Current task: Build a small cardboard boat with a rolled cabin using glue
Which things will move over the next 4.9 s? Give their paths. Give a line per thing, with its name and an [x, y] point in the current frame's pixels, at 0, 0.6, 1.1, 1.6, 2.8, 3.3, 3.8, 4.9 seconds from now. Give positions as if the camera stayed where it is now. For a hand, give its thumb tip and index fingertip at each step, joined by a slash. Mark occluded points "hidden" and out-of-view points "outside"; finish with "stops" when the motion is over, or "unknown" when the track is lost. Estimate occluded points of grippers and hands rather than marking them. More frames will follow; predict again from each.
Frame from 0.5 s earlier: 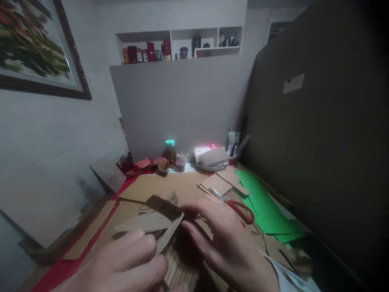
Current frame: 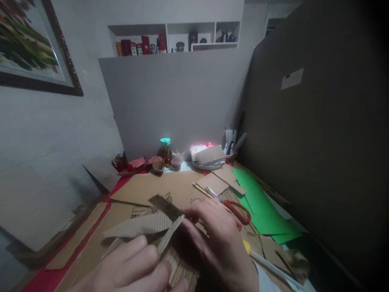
rolled cardboard cabin on flat base: [175, 247] [175, 226] [164, 235] [167, 239] [171, 240] [173, 243] [177, 237] [177, 238]
right hand: [186, 217]/[185, 223] [197, 212]/[197, 219] [188, 217]/[184, 215] [177, 230]/[177, 246] [180, 223]/[179, 246] [185, 219]/[188, 245] [184, 215]/[186, 238] [195, 202]/[183, 218]

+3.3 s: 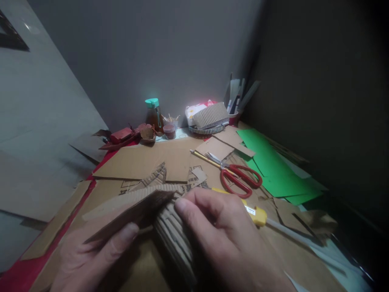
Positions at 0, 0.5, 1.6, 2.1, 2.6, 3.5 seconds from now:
rolled cardboard cabin on flat base: [165, 231] [171, 222] [170, 225] [155, 198] [162, 183] [171, 183]
right hand: [181, 197]/[188, 230] [180, 192]/[184, 220] [195, 173]/[178, 196] [180, 203]/[169, 195] [173, 201]/[175, 208] [174, 206]/[181, 222]

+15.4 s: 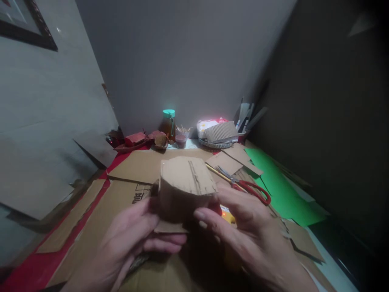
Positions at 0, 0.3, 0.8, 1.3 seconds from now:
rolled cardboard cabin on flat base: [184, 191] [188, 196] [188, 196] [194, 194]
left hand: [171, 212]/[181, 203] [170, 213]/[180, 208] [161, 212]/[166, 207] [178, 215]/[191, 209]
right hand: [198, 205]/[210, 226] [199, 207]/[204, 224] [200, 208]/[212, 231] [204, 218]/[206, 221]

